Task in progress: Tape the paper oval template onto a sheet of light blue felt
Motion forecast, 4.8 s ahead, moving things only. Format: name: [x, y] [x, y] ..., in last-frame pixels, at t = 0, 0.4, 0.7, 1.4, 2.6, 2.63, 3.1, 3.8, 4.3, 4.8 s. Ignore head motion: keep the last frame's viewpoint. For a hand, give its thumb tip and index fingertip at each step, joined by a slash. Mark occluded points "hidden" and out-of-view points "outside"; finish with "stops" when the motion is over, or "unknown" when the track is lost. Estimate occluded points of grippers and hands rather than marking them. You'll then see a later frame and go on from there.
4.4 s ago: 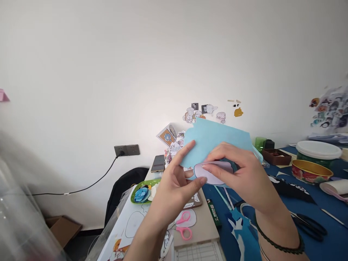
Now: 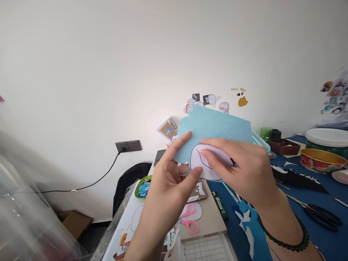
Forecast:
light blue felt sheet: [214, 130] [205, 129] [203, 129] [197, 125] [221, 103] [223, 100] [236, 93] [230, 94] hidden [197, 106]
white scalloped paper template with a curved line: [209, 162] [202, 155] [204, 155] [194, 148] [208, 142] [208, 142] [212, 143] [214, 141] [194, 139] [203, 140]
left hand: [206, 166]/[191, 133] [200, 163]/[180, 131] [203, 163]/[182, 129] [196, 157]/[172, 125] [194, 156]/[184, 134] [196, 157]/[185, 134] [198, 156]/[193, 141] [224, 172]/[204, 132] [229, 179]/[227, 142] [209, 161]/[199, 130]
right hand: [207, 152]/[204, 145] [205, 154]/[222, 166] [204, 152]/[223, 170] [211, 150]/[234, 169] unknown

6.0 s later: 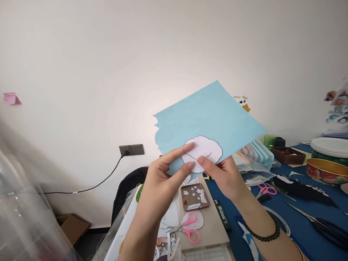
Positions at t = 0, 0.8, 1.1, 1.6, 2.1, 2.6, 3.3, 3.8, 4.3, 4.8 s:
light blue felt sheet: [207, 125] [209, 118] [196, 119] [213, 120] [243, 143] [226, 156] stops
white scalloped paper template with a curved line: [202, 153] [198, 153] [199, 149] [198, 144] [227, 140] [214, 153] stops
pink-handled scissors: [186, 228] [186, 228] [186, 228] [186, 228] [186, 228] [186, 228] [186, 228] [186, 228] [193, 253] [193, 245]
left hand: [193, 162]/[191, 147] [204, 165]/[194, 146] [197, 166]/[192, 145] [176, 155]/[175, 144] [155, 150]/[159, 148] [172, 154]/[175, 151] [194, 211]/[194, 218] [195, 211]/[193, 229] [196, 212]/[193, 231] [190, 207]/[191, 220]
right hand: [199, 158]/[194, 158] [209, 146]/[212, 162] [230, 139]/[221, 163] [247, 142]/[250, 139] [244, 157]/[252, 163] [222, 183]/[223, 191] [209, 220]/[208, 223] [205, 226]/[208, 233] [197, 251]/[197, 225] outside/[189, 230]

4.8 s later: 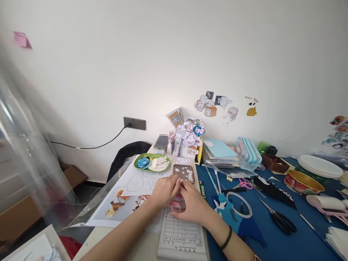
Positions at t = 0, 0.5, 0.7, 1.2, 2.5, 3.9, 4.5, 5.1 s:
pink-handled scissors: [176, 202] [186, 181] [177, 186] [154, 165] hidden [149, 193] stops
plain white paper oval template: [181, 192] [181, 192] [181, 192] [179, 201] [212, 159] [185, 197] [182, 191] [176, 194]
left hand: [179, 179]/[177, 188] [172, 165]/[176, 167] [174, 168]/[178, 178] [163, 165]/[162, 166] [162, 182]/[163, 185] [182, 186]/[184, 185] [183, 185]/[186, 187] [243, 163]/[240, 163]
right hand: [172, 217]/[174, 195] [183, 187]/[184, 180] [174, 200]/[176, 182] [181, 206]/[175, 206] [208, 169]/[208, 160] [192, 188]/[193, 194] [230, 170]/[231, 170] [231, 170]/[229, 163]

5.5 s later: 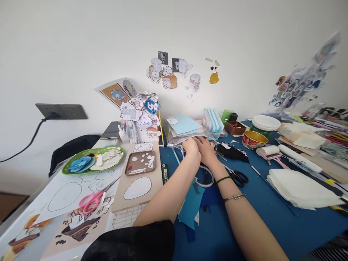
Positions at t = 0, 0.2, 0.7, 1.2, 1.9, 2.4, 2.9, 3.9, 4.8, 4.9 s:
light blue felt sheet: [183, 124] [183, 124] [182, 122] [180, 122] [179, 121] [179, 119] stops
white scalloped paper template with a curved line: [172, 121] [172, 121] [171, 120] [170, 120] [169, 119] [169, 118] stops
stack of clear plastic bags of felt: [188, 136] [188, 135] [188, 132] [185, 132] [185, 132] [185, 131] stops
right hand: [198, 148]/[193, 137] [198, 148]/[193, 139] [195, 149]/[191, 141] [193, 149]/[189, 142] [188, 150]/[183, 143] [188, 150]/[183, 143] [189, 149]/[184, 142] [191, 148]/[187, 139] [191, 148]/[188, 135] [190, 148]/[188, 135]

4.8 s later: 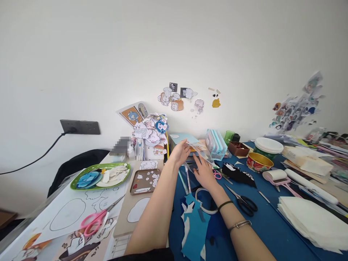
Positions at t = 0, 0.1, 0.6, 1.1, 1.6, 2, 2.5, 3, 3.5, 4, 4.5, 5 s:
left hand: [187, 140]/[190, 139] [187, 139]/[190, 140] [187, 140]/[190, 142] [185, 139]/[190, 141] [185, 138]/[189, 144] [187, 139]/[191, 146] [184, 138]/[190, 141] [188, 142]/[190, 148] [189, 144]/[190, 149] [189, 142]/[190, 144] stops
right hand: [196, 168]/[193, 154] [196, 168]/[193, 154] [196, 167]/[193, 155] [196, 167]/[193, 156] [196, 168]/[192, 159] [197, 167]/[192, 155] [197, 166]/[193, 160] [197, 167]/[194, 158] [198, 167]/[196, 156] [197, 168]/[193, 160] [197, 168]/[192, 163] [197, 168]/[192, 160]

